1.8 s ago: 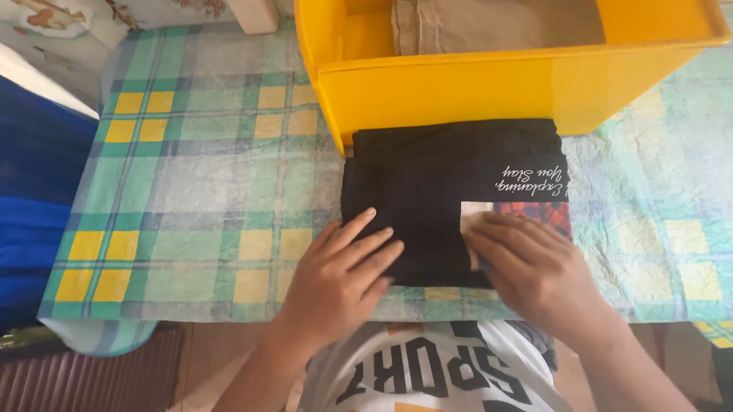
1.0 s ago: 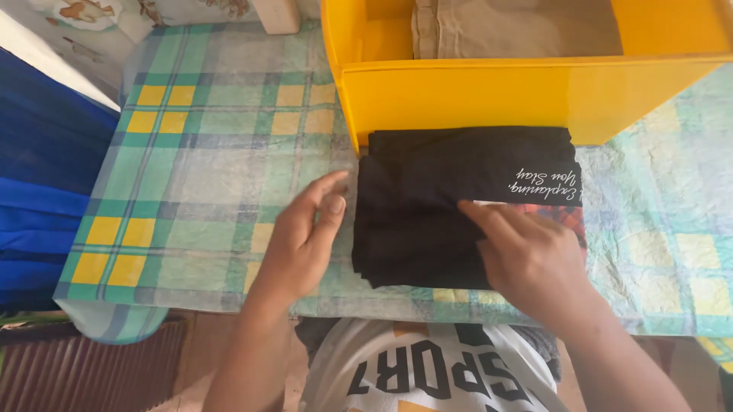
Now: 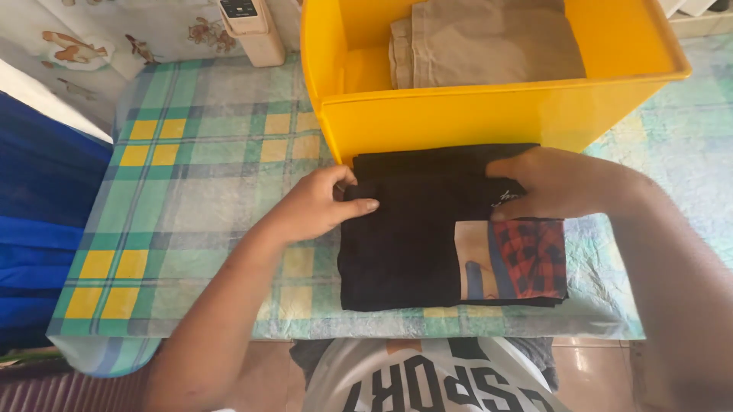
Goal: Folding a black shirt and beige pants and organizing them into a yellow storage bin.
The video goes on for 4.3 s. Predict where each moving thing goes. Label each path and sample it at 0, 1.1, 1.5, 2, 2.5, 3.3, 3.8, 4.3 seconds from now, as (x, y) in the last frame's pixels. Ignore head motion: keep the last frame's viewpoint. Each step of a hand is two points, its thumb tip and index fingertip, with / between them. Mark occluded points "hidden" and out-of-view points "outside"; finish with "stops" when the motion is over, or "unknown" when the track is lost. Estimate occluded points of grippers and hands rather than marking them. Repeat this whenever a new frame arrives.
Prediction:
black T-shirt with picture and white script: (454, 238) (459, 232) (458, 230) (456, 254) (450, 273) stops
left hand: (375, 202)/(359, 186) (392, 231)/(377, 193) (388, 221)/(373, 174) (376, 253)/(372, 236) (360, 254)/(370, 256) (423, 264)/(464, 223) (455, 282)/(441, 222) (423, 262)/(415, 221)
right hand: (492, 211)/(486, 179) (538, 211)/(549, 145) (533, 226)/(544, 158) (562, 273)/(560, 254) (548, 274)/(547, 285) (494, 287)/(461, 241) (468, 321)/(443, 259) (482, 286)/(471, 226)

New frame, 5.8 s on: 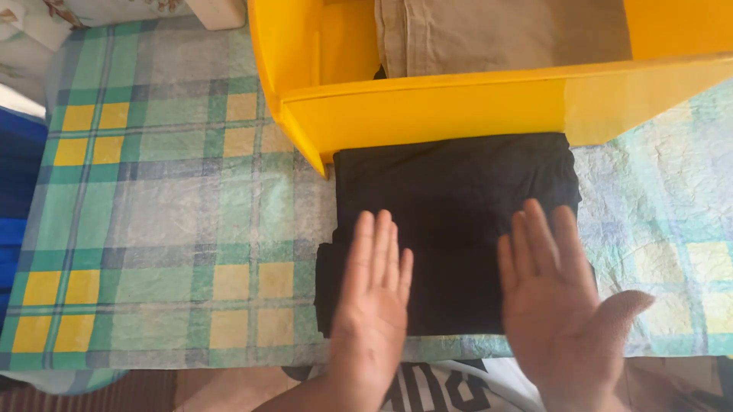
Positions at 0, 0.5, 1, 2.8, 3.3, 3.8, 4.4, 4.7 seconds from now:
black T-shirt with picture and white script: (452, 288) (452, 288) (452, 288) (437, 4) outside outside (340, 46) (340, 66)
left hand: (347, 312)/(363, 219) (298, 295)/(285, 219) (387, 279)/(362, 219) outside unknown
right hand: (644, 297)/(559, 205) (669, 326)/(627, 222) (496, 299)/(491, 239) (492, 140)/(475, 107) (496, 169)/(526, 63) (454, 245)/(444, 201) (445, 249)/(432, 205) (444, 247)/(431, 202)

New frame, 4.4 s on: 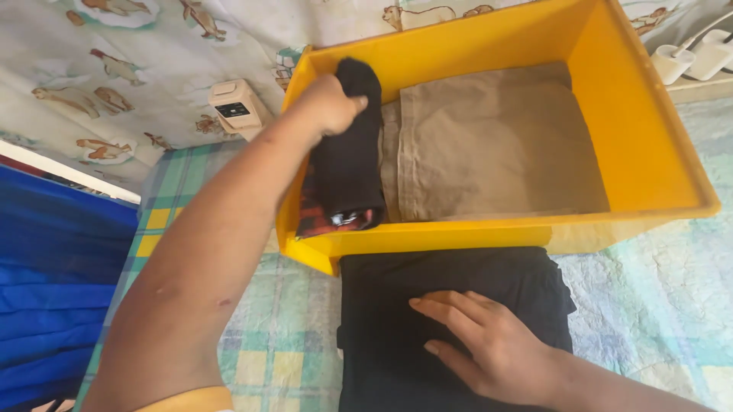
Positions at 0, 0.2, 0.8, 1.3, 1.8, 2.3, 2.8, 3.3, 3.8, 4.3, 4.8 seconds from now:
black T-shirt with picture and white script: (347, 160) (349, 172) (358, 186) (355, 185) (353, 191) (344, 161) stops
black garment with white trim: (429, 332) (429, 332) (429, 332) (429, 332) (429, 332) (429, 332) (429, 332) (429, 332) (440, 319) (438, 324) (445, 340)
left hand: (367, 100)/(337, 94) (373, 119)/(338, 99) (346, 114)/(347, 120) (348, 150)/(353, 136) (373, 161)/(361, 131) (381, 97)/(359, 83) (348, 316)/(349, 302) outside/(399, 387) (386, 372)/(378, 360) (344, 343)/(356, 334) outside/(378, 372)
right hand: (428, 348)/(413, 306) (427, 347)/(413, 304) (427, 345)/(415, 300) (424, 347)/(413, 305) (421, 373)/(407, 283) (425, 372)/(408, 286) (423, 369)/(404, 286) (437, 379)/(420, 304) (491, 389)/(470, 371) (542, 344)/(498, 333) outside/(500, 388)

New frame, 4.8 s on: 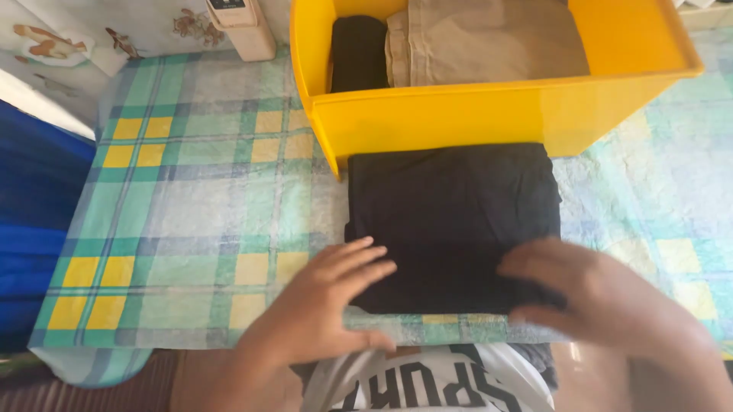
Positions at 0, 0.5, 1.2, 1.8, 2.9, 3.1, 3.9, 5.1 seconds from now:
black garment with white trim: (454, 231) (456, 231) (455, 237) (474, 242) (510, 117) (466, 213) (451, 278) (451, 278)
left hand: (395, 331)/(394, 259) (378, 192)/(353, 154) (382, 195)/(365, 159) (414, 222)/(410, 169) (414, 109)/(423, 83) (368, 244)/(394, 230) (387, 366)/(396, 295) (396, 341)/(392, 275)
right hand: (516, 307)/(504, 264) (487, 184)/(505, 146) (490, 197)/(506, 155) (551, 213)/(528, 182) unknown

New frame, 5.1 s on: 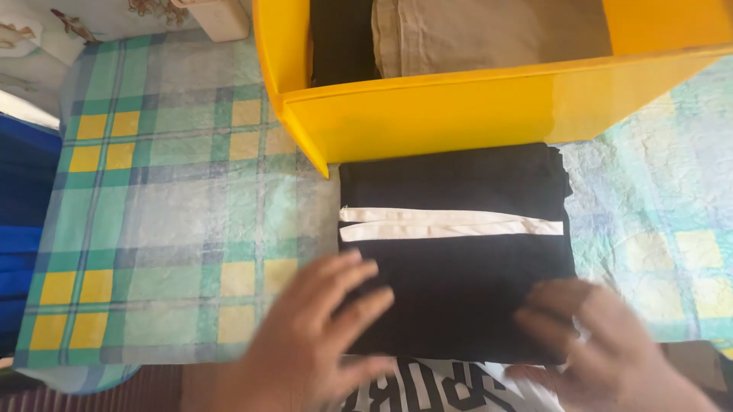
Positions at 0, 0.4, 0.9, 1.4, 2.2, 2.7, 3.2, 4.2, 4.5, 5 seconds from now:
black garment with white trim: (456, 284) (456, 295) (463, 293) (467, 258) (453, 222) stops
left hand: (393, 355)/(386, 287) (398, 356)/(398, 321) (383, 334)/(403, 320) (390, 257)/(391, 228) (375, 201)/(356, 220) (444, 244)/(437, 191) (449, 255)/(434, 171) (422, 274)/(409, 173) (421, 276)/(408, 173) (383, 194)/(375, 183)
right hand: (513, 356)/(526, 308) (528, 359)/(517, 337) (562, 325)/(536, 312) (561, 259)/(549, 222) (541, 204)/(528, 187) (499, 263)/(493, 206) (457, 262)/(459, 183) (496, 231)/(514, 163) (435, 264)/(431, 180) (462, 189)/(499, 180)

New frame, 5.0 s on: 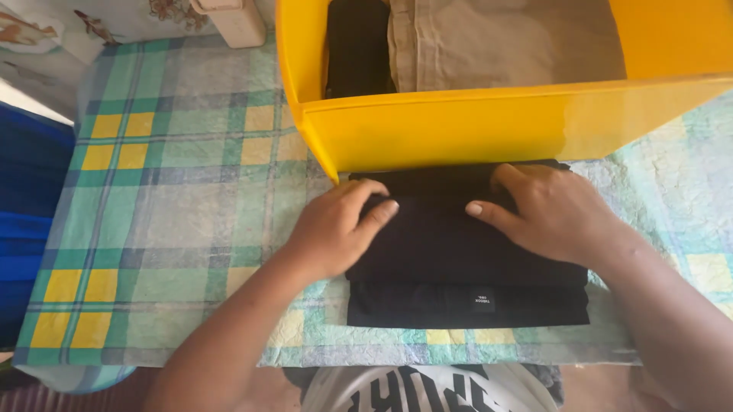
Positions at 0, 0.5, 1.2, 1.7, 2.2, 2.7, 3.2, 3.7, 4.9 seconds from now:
black garment with white trim: (458, 240) (465, 246) (465, 246) (462, 244) (455, 244) (481, 251) (469, 272) (471, 257) outside
left hand: (394, 208)/(384, 197) (380, 204)/(371, 223) (392, 215)/(376, 228) (387, 234)/(376, 200) (382, 225)/(374, 199) (510, 274)/(453, 220) (549, 293)/(518, 241) (538, 298)/(554, 231) outside
right hand: (470, 206)/(507, 198) (491, 211)/(506, 198) (495, 199)/(500, 198) (510, 239)/(507, 206) (506, 264)/(491, 210) (508, 271)/(488, 215) (550, 202)/(559, 184) (583, 141)/(576, 141) (487, 219)/(482, 190)

